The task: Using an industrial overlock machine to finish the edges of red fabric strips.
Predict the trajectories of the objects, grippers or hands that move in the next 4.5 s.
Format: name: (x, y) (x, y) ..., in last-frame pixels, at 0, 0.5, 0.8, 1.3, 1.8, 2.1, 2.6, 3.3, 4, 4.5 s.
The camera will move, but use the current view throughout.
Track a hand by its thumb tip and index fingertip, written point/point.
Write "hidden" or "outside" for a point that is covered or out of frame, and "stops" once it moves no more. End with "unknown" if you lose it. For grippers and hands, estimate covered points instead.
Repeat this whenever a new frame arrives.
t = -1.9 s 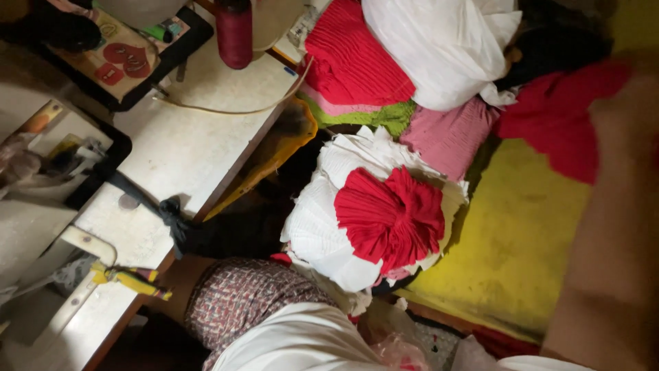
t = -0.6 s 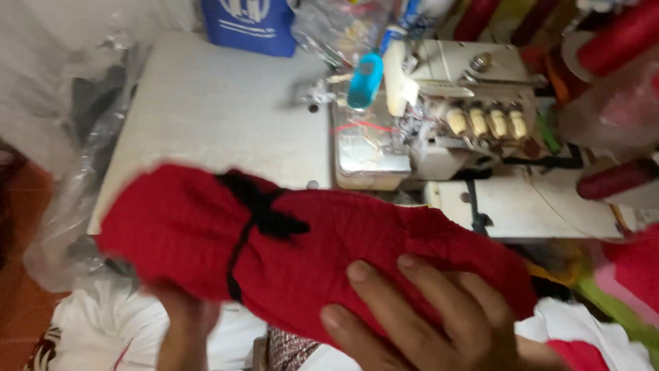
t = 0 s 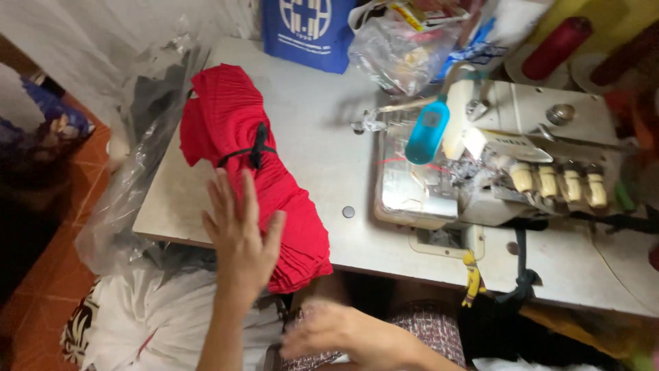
large bundle of red fabric strips: (257, 177) (226, 157) stops
black fabric tie: (257, 149) (227, 131) stops
metal presser foot arm: (369, 124) (369, 124) (369, 124) (369, 124) (369, 124) (369, 124) (369, 124) (369, 124) (430, 174) (445, 180)
left hand: (282, 211)/(244, 168) (262, 220)/(249, 183) (419, 179)/(421, 149) (432, 151)/(427, 159) (431, 142)/(431, 146) (418, 172)/(436, 151) (423, 174)/(440, 150) (430, 173)/(440, 149) (429, 160)/(419, 161) (440, 164)/(433, 174)
right hand: (315, 369)/(285, 358) (441, 322)/(429, 296) (519, 282)/(517, 270) (557, 277)/(558, 269) (615, 278)/(626, 279) (635, 119)/(615, 98) (485, 75)/(483, 92) (470, 75)/(495, 97) (481, 84)/(507, 84) (483, 82)/(528, 86)

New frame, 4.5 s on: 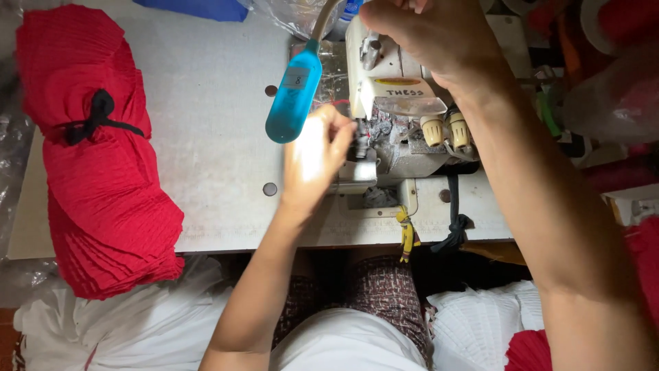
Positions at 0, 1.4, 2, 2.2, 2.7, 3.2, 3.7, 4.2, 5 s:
large bundle of red fabric strips: (98, 153) (98, 153) (98, 153) (88, 154) (153, 173) (157, 171) (141, 142) (128, 133) (147, 176)
black fabric tie: (96, 121) (96, 121) (96, 121) (96, 121) (164, 154) (162, 143) (137, 166) (140, 166) (146, 167)
left hand: (346, 123)/(340, 136) (330, 135)/(339, 126) (66, 175)/(29, 164) (62, 142)/outside (179, 229)/(111, 164) (143, 144)/(142, 141) (134, 152)/(139, 144) (93, 160)/(98, 138) (133, 161)/(136, 153)
right hand: (366, 14)/(412, 12) (368, 3)/(385, 11) (500, 171)/(481, 170) (278, 293)/(271, 295) (158, 160)/(151, 152) (157, 153)/(150, 140) (153, 152)/(167, 147) (130, 151)/(125, 159) (137, 156)/(135, 156)

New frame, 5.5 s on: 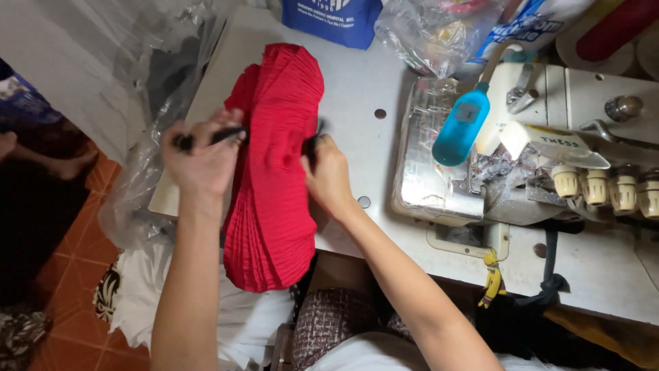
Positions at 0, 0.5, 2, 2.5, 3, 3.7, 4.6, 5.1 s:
large bundle of red fabric strips: (276, 170) (278, 161) (286, 111) stops
black fabric tie: (235, 134) (349, 120) stops
red fabric strip: hidden hidden hidden (463, 251) (492, 234) (469, 224) (470, 210) (463, 205)
left hand: (195, 133)/(207, 154) (278, 209)/(238, 180) (346, 164)/(331, 170) (455, 234)/(445, 245) (467, 266)/(449, 276) (466, 212)/(467, 193) (470, 200)/(477, 156) (466, 152)/(461, 110)
right hand: (304, 157)/(307, 156) (280, 220)/(294, 178) (386, 303)/(414, 247) (446, 263)/(454, 242) (473, 254)/(462, 235) (421, 284)/(420, 282) (430, 284)/(430, 294) (429, 297)/(471, 271)

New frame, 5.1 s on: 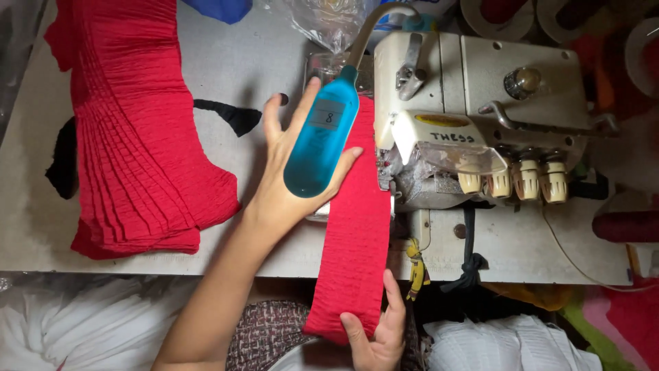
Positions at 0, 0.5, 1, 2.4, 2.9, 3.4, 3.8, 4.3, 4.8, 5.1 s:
large bundle of red fabric strips: (136, 113) (136, 113) (136, 113) (136, 113) (136, 113) (132, 113) (129, 122) (135, 120) (117, 130) (142, 116)
red fabric strip: (355, 222) (353, 193) (357, 192) (360, 138) (354, 111) stops
left hand: (358, 151)/(342, 101) (215, 209)/(211, 189) (324, 263)/(339, 251) (175, 216)/(137, 160) (35, 209)/(34, 175) (92, 245)/(105, 214) (85, 251)/(81, 210) (93, 222)/(105, 221) (119, 192)/(132, 185) (126, 234)/(116, 200)
right hand: (345, 313)/(388, 275) (343, 301)/(365, 271) (347, 293)/(363, 264) (367, 224)/(373, 197) (234, 265)/(230, 241) (155, 238)/(170, 160) (183, 197)/(164, 159) (218, 151)/(207, 145) (172, 184)/(170, 158) (218, 149)/(218, 145)

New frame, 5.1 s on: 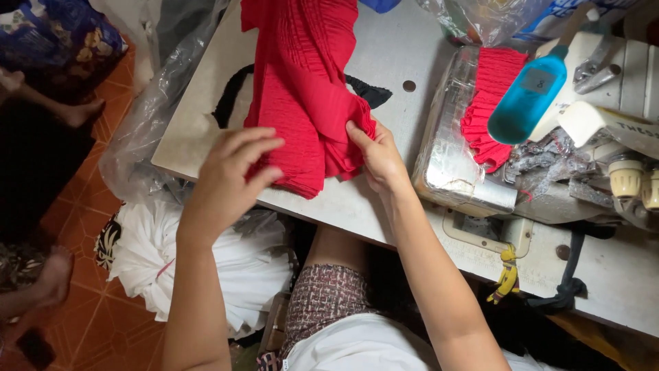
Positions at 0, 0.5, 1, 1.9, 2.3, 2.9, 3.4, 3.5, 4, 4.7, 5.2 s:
small stack of red fabric strips: hidden hidden hidden hidden (327, 82) (398, 113) (381, 185) (375, 162) (372, 130) stops
red fabric strip: hidden hidden hidden hidden hidden hidden hidden hidden hidden (388, 271) (482, 215)
left hand: (276, 169)/(279, 139) (277, 167)/(275, 167) (301, 129)/(299, 127) (285, 129)/(277, 130) (302, 101)/(298, 47) (364, 165)/(366, 143) (373, 241)/(362, 206) (356, 224)/(336, 189) (369, 187)/(359, 184) (436, 347)/(440, 353) (482, 350)/(493, 316)
right hand: (346, 122)/(346, 119) (329, 132)/(330, 141) (304, 157)/(316, 123) (316, 134)/(317, 139) (337, 84)/(342, 86) (601, 213)/(572, 28) (423, 57)/(420, 72) (424, 52)/(414, 62) (380, 298)/(369, 286) (396, 249)/(374, 202) (490, 224)/(518, 184)

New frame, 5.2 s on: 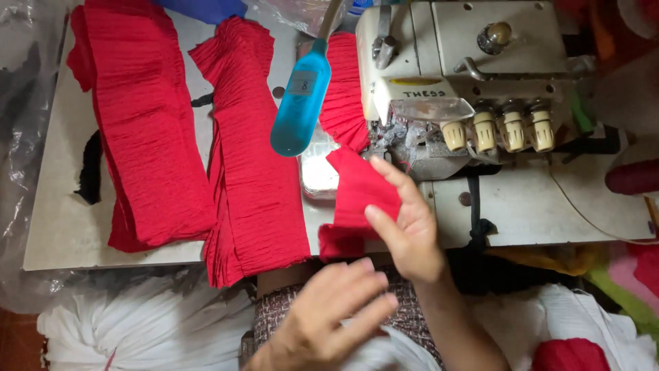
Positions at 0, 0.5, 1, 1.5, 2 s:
left hand: (388, 335)/(390, 297) (342, 258)/(339, 198) (372, 228)/(368, 184) (369, 199)/(371, 158) (361, 164)/(351, 124)
right hand: (367, 208)/(380, 160) (362, 209)/(372, 157) (359, 254)/(386, 206) (355, 262)/(382, 216) (350, 276)/(371, 236)

